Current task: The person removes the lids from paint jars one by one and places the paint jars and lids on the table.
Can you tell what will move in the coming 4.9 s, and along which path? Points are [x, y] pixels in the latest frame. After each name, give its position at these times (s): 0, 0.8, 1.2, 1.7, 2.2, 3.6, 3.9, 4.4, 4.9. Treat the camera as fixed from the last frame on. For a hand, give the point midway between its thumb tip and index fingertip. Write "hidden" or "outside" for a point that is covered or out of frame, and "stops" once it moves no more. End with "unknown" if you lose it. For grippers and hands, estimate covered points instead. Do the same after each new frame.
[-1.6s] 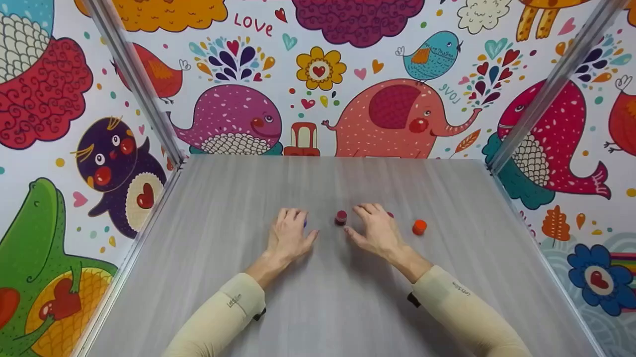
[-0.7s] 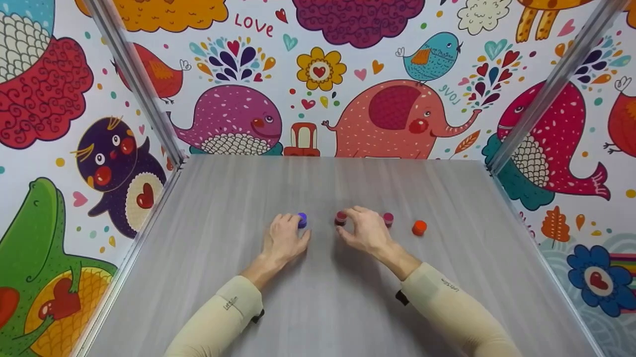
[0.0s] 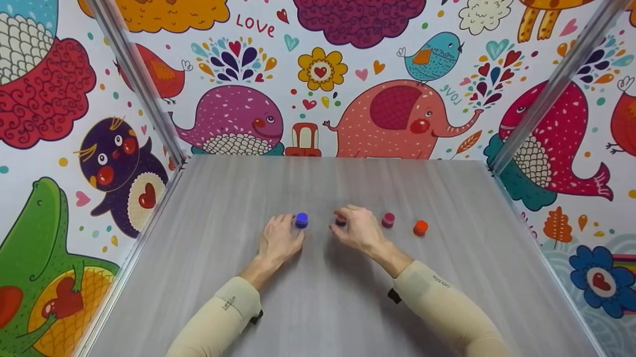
right hand: [331, 225] [320, 225] [317, 225] [316, 225] [314, 225] [308, 221] stops

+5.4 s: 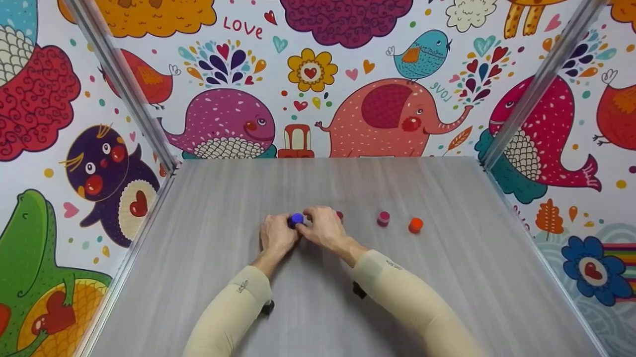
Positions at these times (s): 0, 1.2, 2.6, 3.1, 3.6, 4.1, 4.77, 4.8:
blue paint jar: [295, 223] [305, 218] [314, 218] [316, 219] [320, 224] [323, 228] [328, 238] [327, 238]
blue jar lid: [296, 217] [306, 213] [315, 213] [317, 215] [321, 219] [324, 225] [330, 234] [329, 235]
left hand: [296, 229] [304, 225] [317, 223] [320, 224] [326, 229] [330, 234] [335, 242] [335, 243]
right hand: [299, 224] [303, 219] [311, 220] [313, 222] [317, 227] [320, 232] [324, 242] [324, 243]

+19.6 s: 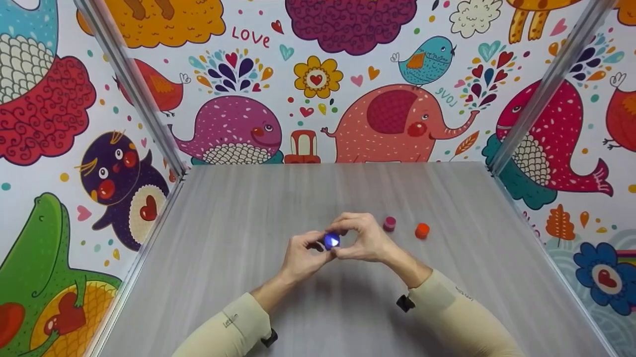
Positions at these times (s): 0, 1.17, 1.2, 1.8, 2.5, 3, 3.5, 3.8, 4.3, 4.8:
blue paint jar: [331, 243] [328, 241] [328, 241] [329, 243] [330, 244] [330, 247] [328, 247] [324, 245] [319, 242] [314, 242]
left hand: [338, 250] [335, 246] [335, 246] [336, 248] [336, 251] [340, 254] [336, 254] [332, 252] [326, 249] [322, 248]

